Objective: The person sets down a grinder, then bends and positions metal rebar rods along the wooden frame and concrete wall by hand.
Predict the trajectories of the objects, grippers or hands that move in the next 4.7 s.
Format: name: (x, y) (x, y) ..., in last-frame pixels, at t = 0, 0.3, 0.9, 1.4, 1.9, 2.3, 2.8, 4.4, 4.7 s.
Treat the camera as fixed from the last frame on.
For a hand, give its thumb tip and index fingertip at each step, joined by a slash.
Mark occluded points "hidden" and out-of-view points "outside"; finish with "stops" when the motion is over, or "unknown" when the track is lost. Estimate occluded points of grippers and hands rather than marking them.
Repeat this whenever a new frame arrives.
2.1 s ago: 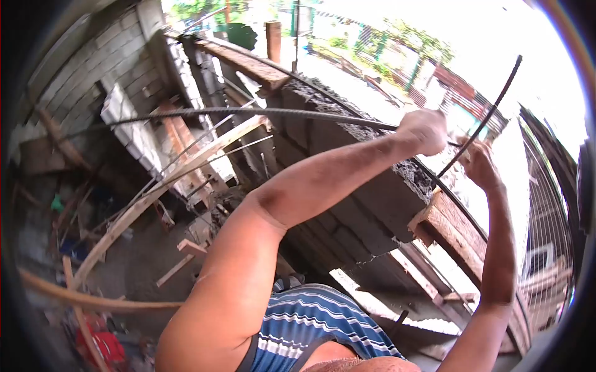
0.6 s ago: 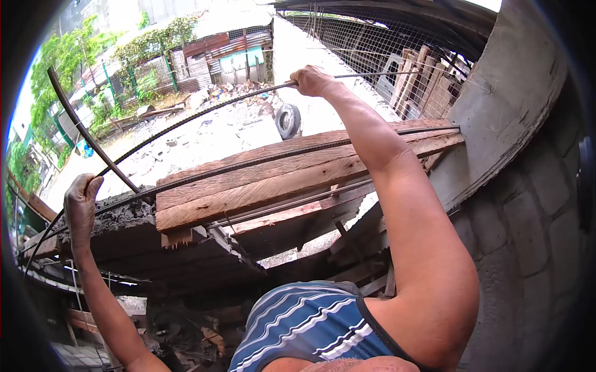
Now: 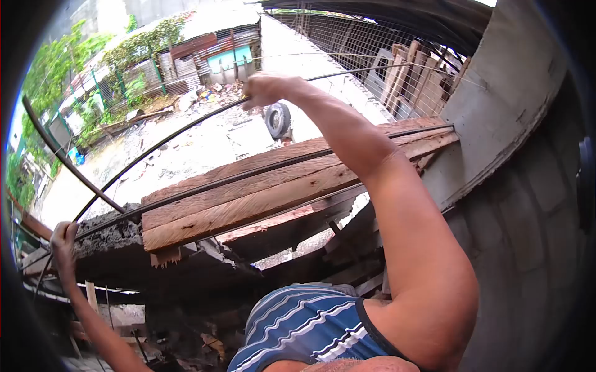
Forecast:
long steel rebar rod: (154, 148) (138, 165) (109, 181) (100, 195) (105, 126) (120, 86) (105, 98) (66, 105) (62, 93)
left hand: (72, 222)/(70, 228) (62, 257)/(63, 260) (86, 254)/(88, 259) (79, 257)/(76, 265) (77, 175)/(71, 190) (96, 121)/(84, 139) (84, 135)/(73, 143) (49, 144)/(42, 151) (28, 146)/(36, 152)
right hand: (244, 110)/(256, 103) (200, 131)/(210, 117) (193, 55)/(205, 43) outside outside outside outside outside outside

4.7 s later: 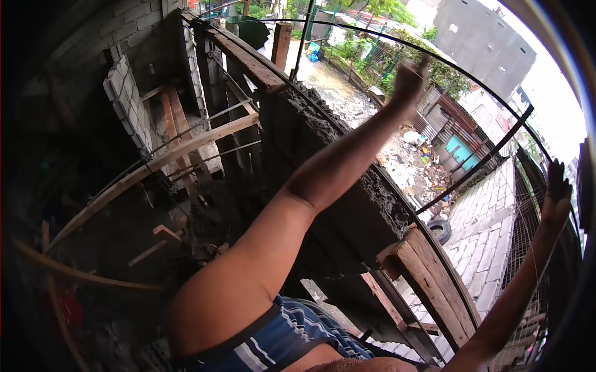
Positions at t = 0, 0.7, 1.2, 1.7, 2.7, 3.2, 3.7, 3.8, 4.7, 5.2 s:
long steel rebar rod: (447, 62) (450, 145) (431, 160) (429, 172) (420, 178) (405, 175) (373, 143) (356, 128) (386, 171) (381, 157)
left hand: (426, 53)/(413, 61) (341, 42)/(349, 43) (319, 38)/(323, 38) (318, 39)/(323, 40) (309, 45)/(313, 47) (307, 53)/(310, 54) (321, 75)/(319, 75) (326, 71)/(320, 72) (378, 156)/(369, 143) (368, 148)/(357, 133)
right hand: (567, 180)/(561, 164) (527, 259)/(516, 249) (504, 279)/(497, 269) (496, 290)/(487, 280) (490, 291)/(478, 288) (487, 294)/(474, 300) (458, 258)/(458, 258) (454, 249)/(451, 259) stops

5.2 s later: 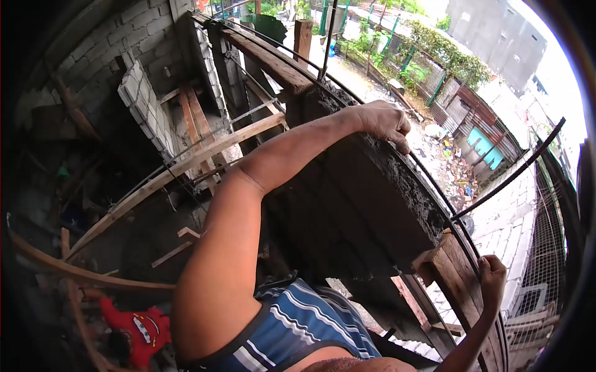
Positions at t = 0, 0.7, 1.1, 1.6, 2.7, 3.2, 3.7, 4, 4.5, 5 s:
long steel rebar rod: (417, 161) (424, 162) (423, 175) (421, 181) (428, 187) (430, 192) (429, 191) (430, 183) (429, 183) (423, 178)
left hand: (406, 153)/(392, 137) (410, 145)/(393, 130) (406, 152)/(392, 137) (404, 150)/(393, 142) (416, 143)/(393, 139) (409, 137)/(395, 136) (410, 137)/(397, 129) stops

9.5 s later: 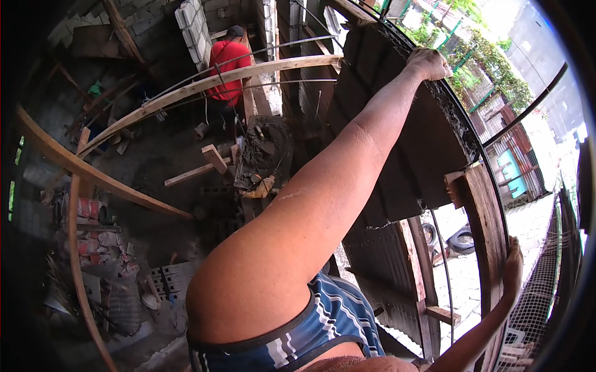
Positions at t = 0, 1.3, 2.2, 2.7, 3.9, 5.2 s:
long steel rebar rod: (461, 105) (461, 107) (462, 107) (461, 105) (463, 108) (485, 97)
right hand: (517, 238)/(509, 237) (517, 239)/(510, 235) (517, 239)/(509, 236) (517, 239)/(510, 236) (518, 238)/(508, 237) (524, 235)/(523, 243)

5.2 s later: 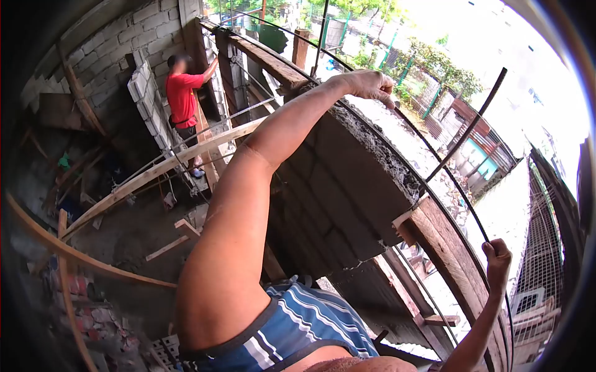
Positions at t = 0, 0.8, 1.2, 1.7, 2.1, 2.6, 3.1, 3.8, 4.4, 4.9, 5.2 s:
long steel rebar rod: (419, 135) (408, 154) (434, 179) (414, 157) (404, 147) (408, 145) (406, 147) (405, 148) (404, 150) (413, 160) (427, 178)
left hand: (393, 108)/(382, 94) (378, 113)/(367, 107) (377, 111)/(370, 107) (376, 122)/(369, 118) (387, 136)/(374, 115) (391, 131)/(376, 111) (389, 133)/(375, 112) (388, 134)/(374, 114) (389, 136)/(372, 114) (387, 130)/(372, 121) (378, 123)/(368, 112)
right hand: (487, 241)/(488, 248) (479, 247)/(478, 248) (480, 250)/(483, 256) (476, 250)/(477, 258) (478, 245)/(480, 259) (481, 243)/(484, 257) (479, 244)/(482, 260) (477, 244)/(480, 260) (476, 244)/(480, 260) (474, 249)/(474, 256) (480, 253)/(478, 261)

